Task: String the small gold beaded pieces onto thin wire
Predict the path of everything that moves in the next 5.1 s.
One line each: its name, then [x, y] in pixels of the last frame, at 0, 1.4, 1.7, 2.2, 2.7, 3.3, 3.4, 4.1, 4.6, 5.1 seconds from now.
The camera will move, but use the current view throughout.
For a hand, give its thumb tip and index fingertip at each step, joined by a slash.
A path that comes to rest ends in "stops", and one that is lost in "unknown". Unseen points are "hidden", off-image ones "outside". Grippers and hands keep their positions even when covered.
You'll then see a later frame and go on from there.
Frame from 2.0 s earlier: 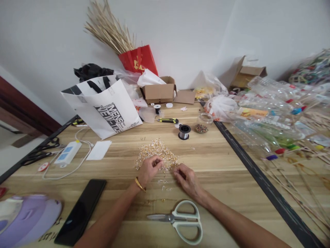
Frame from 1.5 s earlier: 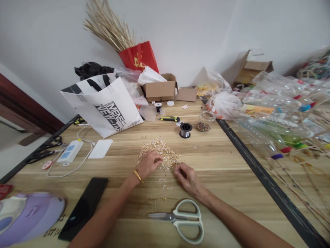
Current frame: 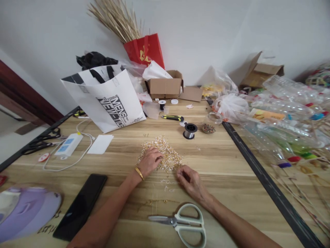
small gold beaded piece: hidden hidden hidden [164, 166] [170, 166] [174, 168] stops
left hand: [162, 158]/[164, 160] [164, 164]/[164, 167] [163, 168]/[163, 170] [164, 167]/[162, 169] [169, 166]/[170, 168] [174, 170]/[173, 170] stops

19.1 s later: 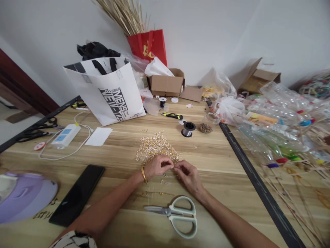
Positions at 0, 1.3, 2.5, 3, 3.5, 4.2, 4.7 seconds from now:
left hand: [173, 167]/[173, 169] [172, 166]/[172, 169] [169, 163]/[172, 163] [168, 160]/[170, 162] [170, 165]/[173, 164] [168, 161]/[169, 162] [168, 163]/[168, 164]

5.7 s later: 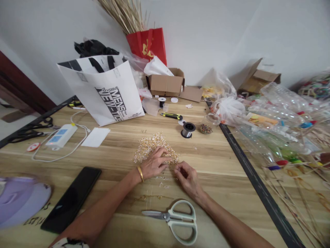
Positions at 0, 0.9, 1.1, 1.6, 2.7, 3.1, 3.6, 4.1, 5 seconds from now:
small gold beaded piece: hidden hidden hidden hidden hidden hidden hidden [159, 163] [166, 162]
left hand: [167, 165]/[173, 161] [162, 156]/[163, 158] [162, 156]/[162, 158] [162, 159]/[164, 160] [161, 156]/[162, 157] [162, 155]/[164, 156] [161, 155]/[162, 155] [156, 163]/[156, 166] [167, 164]/[166, 165]

